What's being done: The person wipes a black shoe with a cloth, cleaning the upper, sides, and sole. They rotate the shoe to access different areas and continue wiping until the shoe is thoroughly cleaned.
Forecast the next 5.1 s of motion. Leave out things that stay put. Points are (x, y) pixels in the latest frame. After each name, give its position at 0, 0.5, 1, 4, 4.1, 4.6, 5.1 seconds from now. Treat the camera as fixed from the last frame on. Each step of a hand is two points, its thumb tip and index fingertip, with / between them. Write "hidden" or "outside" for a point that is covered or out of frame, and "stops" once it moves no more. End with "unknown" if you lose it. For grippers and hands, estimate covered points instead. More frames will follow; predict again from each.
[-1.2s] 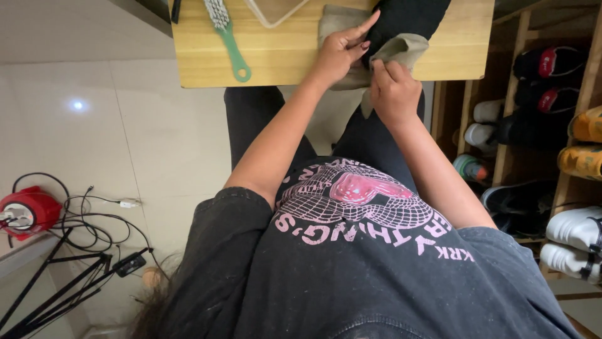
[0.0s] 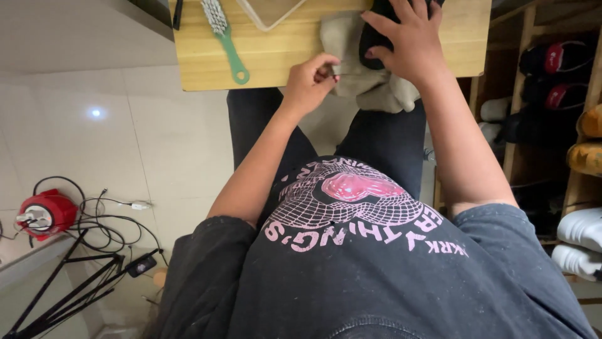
black shoe: (388, 26) (386, 32) (379, 39) (382, 35) stops
beige cloth: (365, 75) (381, 78) stops
left hand: (339, 78)/(340, 66) (372, 55)/(360, 56) (350, 59)/(343, 60) (341, 55)/(335, 59) (347, 64)/(338, 65) (341, 50)/(339, 53) (365, 59)/(361, 57)
right hand: (374, 48)/(366, 14) (385, 31)/(387, 6) (380, 32)/(393, 21) (382, 33)/(383, 5) (382, 32)/(381, 5) (382, 31)/(385, 0) unknown

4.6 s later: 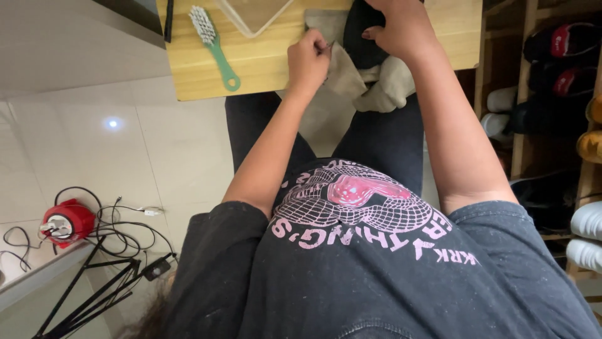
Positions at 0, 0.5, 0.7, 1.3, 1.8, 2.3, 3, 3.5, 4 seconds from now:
left hand: (326, 49)/(324, 52) (348, 56)/(343, 55) (339, 53)/(332, 56) (345, 51)/(332, 57) (328, 59)/(322, 62) (335, 103)/(330, 67) (338, 63)/(338, 64) (340, 57)/(338, 58) (338, 62)/(338, 54)

